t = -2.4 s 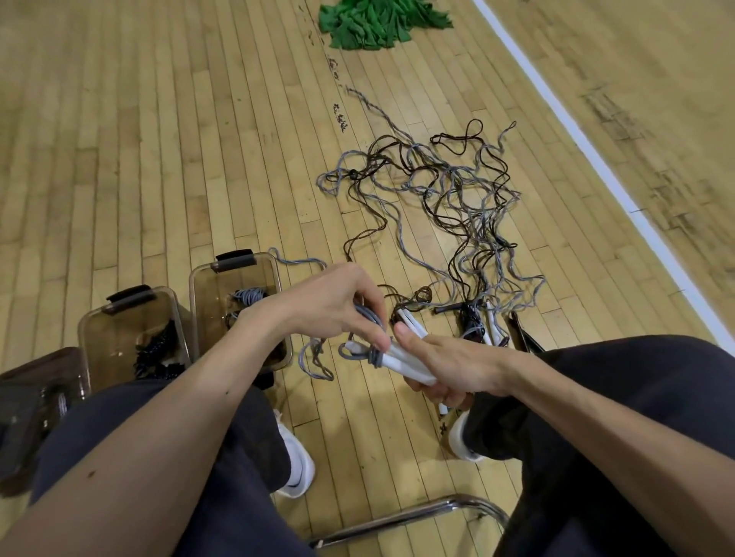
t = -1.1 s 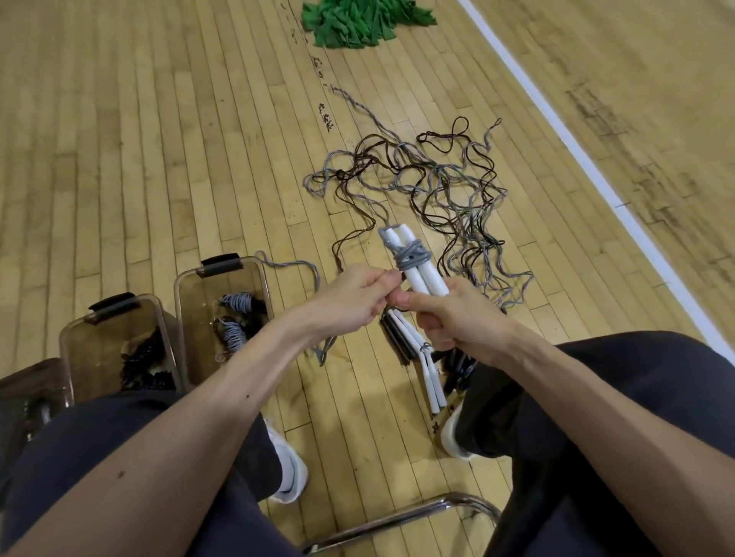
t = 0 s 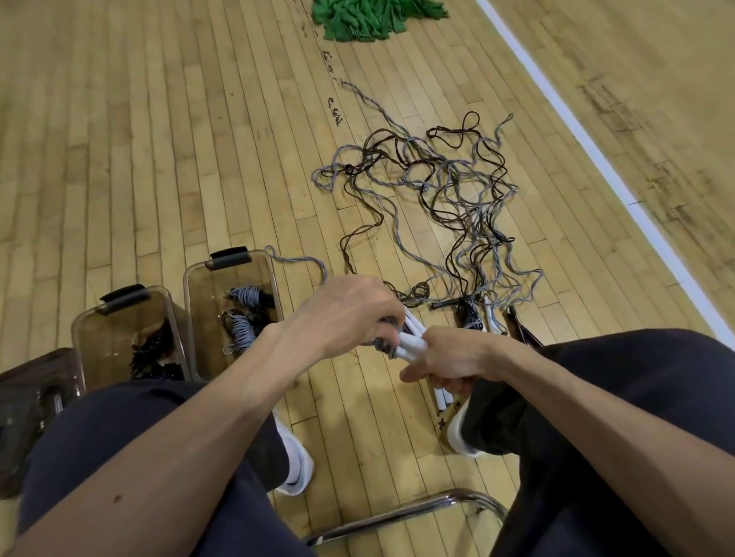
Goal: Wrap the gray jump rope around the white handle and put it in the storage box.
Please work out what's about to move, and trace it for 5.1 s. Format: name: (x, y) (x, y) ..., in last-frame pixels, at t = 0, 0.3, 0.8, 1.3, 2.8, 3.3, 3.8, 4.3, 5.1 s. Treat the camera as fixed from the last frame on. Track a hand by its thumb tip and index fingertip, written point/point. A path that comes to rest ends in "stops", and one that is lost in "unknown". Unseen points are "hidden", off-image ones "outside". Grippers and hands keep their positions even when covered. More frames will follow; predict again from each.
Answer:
gray jump rope with white handles: (400, 345) (391, 363) (397, 307) (419, 221) (372, 341) (379, 353) (415, 254) (441, 219) (404, 301)
left hand: (406, 333)/(397, 327) (413, 345)/(405, 331) (419, 277)/(423, 291) (401, 241)/(410, 272) (404, 334)/(391, 322) (413, 337)/(409, 333) (392, 267)/(398, 283) (415, 244)/(404, 284) (391, 306)/(375, 309)
right hand: (401, 374)/(416, 379) (405, 399)/(423, 392) (400, 366)/(433, 353) (398, 268)/(418, 273) (386, 371)/(406, 370) (392, 400)/(415, 387) (413, 304)/(413, 306) (420, 257)/(429, 263) (391, 325)/(401, 331)

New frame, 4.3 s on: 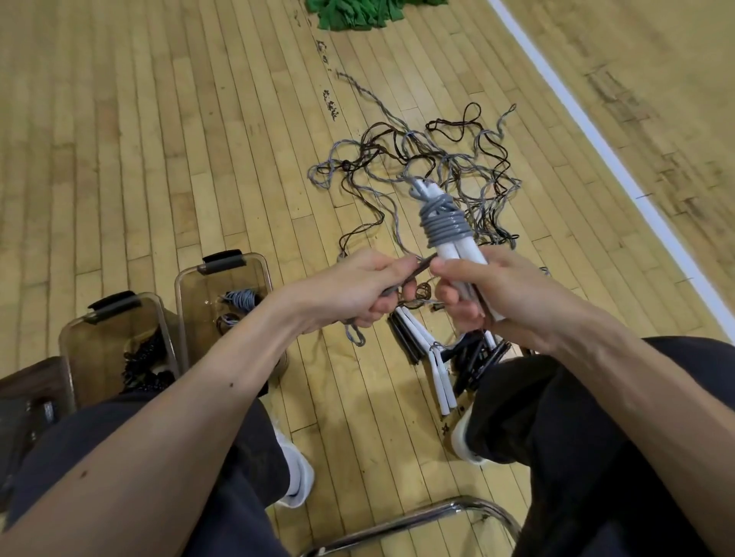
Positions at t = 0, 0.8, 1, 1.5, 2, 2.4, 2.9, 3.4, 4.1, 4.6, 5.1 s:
gray jump rope with white handles: (447, 227) (407, 313) (397, 330) (387, 380) (391, 341) (383, 324) (414, 256) (447, 236) (387, 355) (395, 329) (403, 265)
left hand: (419, 254)/(407, 297) (393, 319)/(375, 323) (404, 327)/(388, 310) (429, 372)/(411, 355) (440, 311)/(432, 322) (442, 291)/(430, 311) (404, 272)/(416, 291) (418, 284)/(411, 325) (419, 322)/(404, 330) (424, 297)/(422, 305) (385, 283)/(405, 296)
right hand: (424, 269)/(435, 275) (393, 339)/(404, 345) (391, 359)/(411, 367) (408, 406)/(438, 406) (430, 404)/(401, 395) (411, 374)/(422, 379) (423, 303)/(428, 319) (440, 264)/(445, 278) (408, 382)/(431, 384) (418, 371)/(415, 374) (407, 298)/(391, 311)

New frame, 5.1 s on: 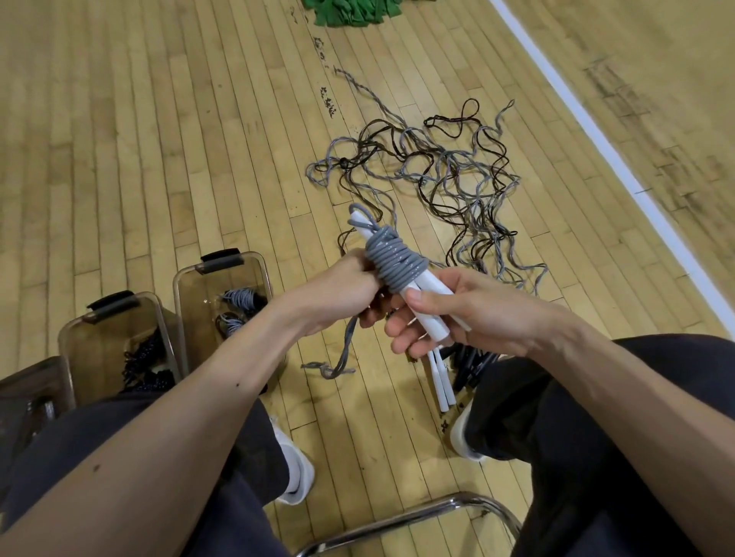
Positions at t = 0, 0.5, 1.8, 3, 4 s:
gray jump rope with white handles: (399, 263) (442, 235) (387, 350) (427, 232) (388, 339)
left hand: (382, 281)/(401, 294) (406, 274)/(410, 307) (427, 336)/(417, 336) (411, 263)/(420, 291) (415, 325)/(404, 315)
right hand: (402, 296)/(386, 309) (435, 265)/(434, 277) (400, 376)/(426, 381) (416, 286)/(437, 287) (404, 367)/(423, 369)

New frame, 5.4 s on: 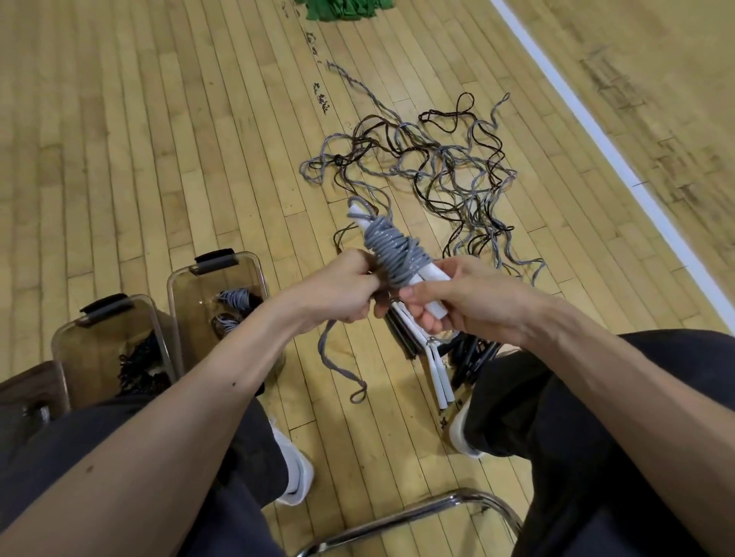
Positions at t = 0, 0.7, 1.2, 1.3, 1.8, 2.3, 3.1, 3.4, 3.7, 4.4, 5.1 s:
gray jump rope with white handles: (399, 255) (414, 284) (376, 340) (373, 342) (374, 338) (396, 268) (416, 268) (404, 323) (382, 342) (208, 297) (94, 391)
left hand: (374, 278)/(393, 289) (397, 308)/(394, 316) (414, 328)/(394, 316) (413, 329)/(391, 317) (416, 308)/(398, 301) (369, 271)/(386, 279) (396, 300)/(388, 308) (401, 322)/(389, 313) (405, 342)/(388, 300) (124, 236)/(212, 248) (90, 378)/(104, 379)
right hand: (397, 301)/(401, 296) (412, 315)/(423, 316) (398, 368)/(419, 370) (392, 382)/(420, 376) (382, 361)/(400, 370) (402, 326)/(414, 316) (415, 310)/(424, 305) (407, 356)/(411, 350) (387, 389)/(422, 375) (204, 291)/(243, 330) (78, 387)/(122, 366)

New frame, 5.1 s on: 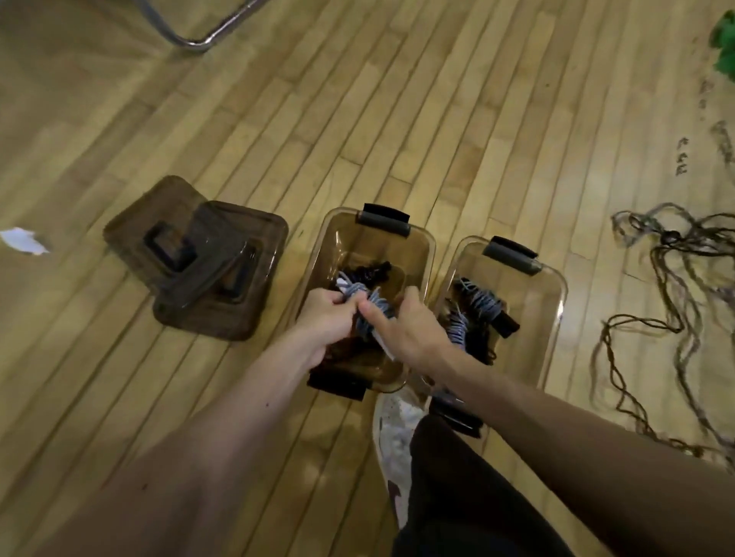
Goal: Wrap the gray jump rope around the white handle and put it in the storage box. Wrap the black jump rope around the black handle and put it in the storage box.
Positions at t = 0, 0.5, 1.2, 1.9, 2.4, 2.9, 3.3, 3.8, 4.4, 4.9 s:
gray jump rope with white handles: (362, 308) (357, 292) (363, 297) stops
black jump rope with black handles: (626, 396) (626, 396) (626, 396) (622, 482) outside hidden hidden hidden hidden hidden
left hand: (363, 290)/(369, 299) (361, 284)/(351, 284) outside (639, 460)/(624, 455) outside unknown
right hand: (359, 295)/(388, 298) (373, 313)/(367, 310) outside (613, 483)/(602, 474) outside unknown

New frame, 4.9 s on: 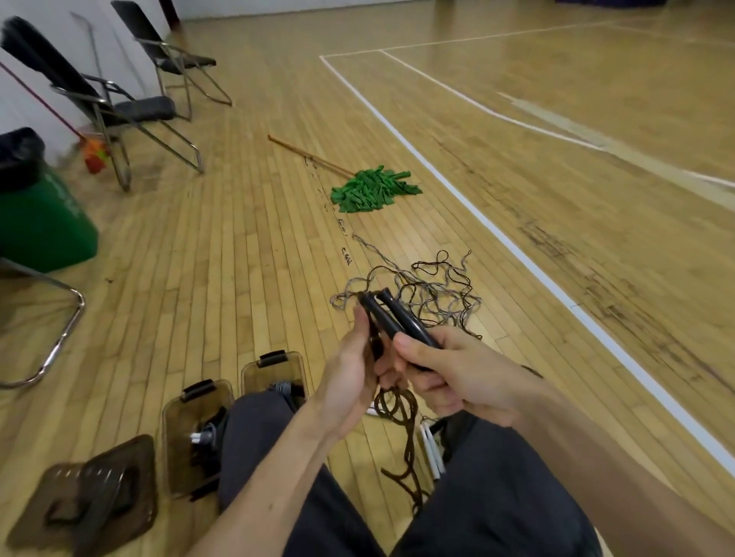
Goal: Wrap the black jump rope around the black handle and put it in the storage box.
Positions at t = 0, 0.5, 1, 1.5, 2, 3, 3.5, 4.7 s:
black jump rope with black handles: (399, 325) (409, 342) (422, 410) (417, 420) (423, 358) (429, 365) (388, 396) (453, 325)
left hand: (367, 307)/(422, 327) (401, 364)/(396, 385) (413, 407)/(395, 401) (438, 407)/(423, 405) (434, 348)/(425, 378) (413, 364)/(397, 362) (413, 342)/(406, 349) (427, 366)/(427, 401)
right hand: (391, 338)/(403, 369) (402, 355)/(412, 378) (420, 422)/(442, 425) (407, 439)/(454, 435) (432, 347)/(459, 394) (427, 367)/(455, 396) (389, 393)/(434, 411) (441, 350)/(457, 354)

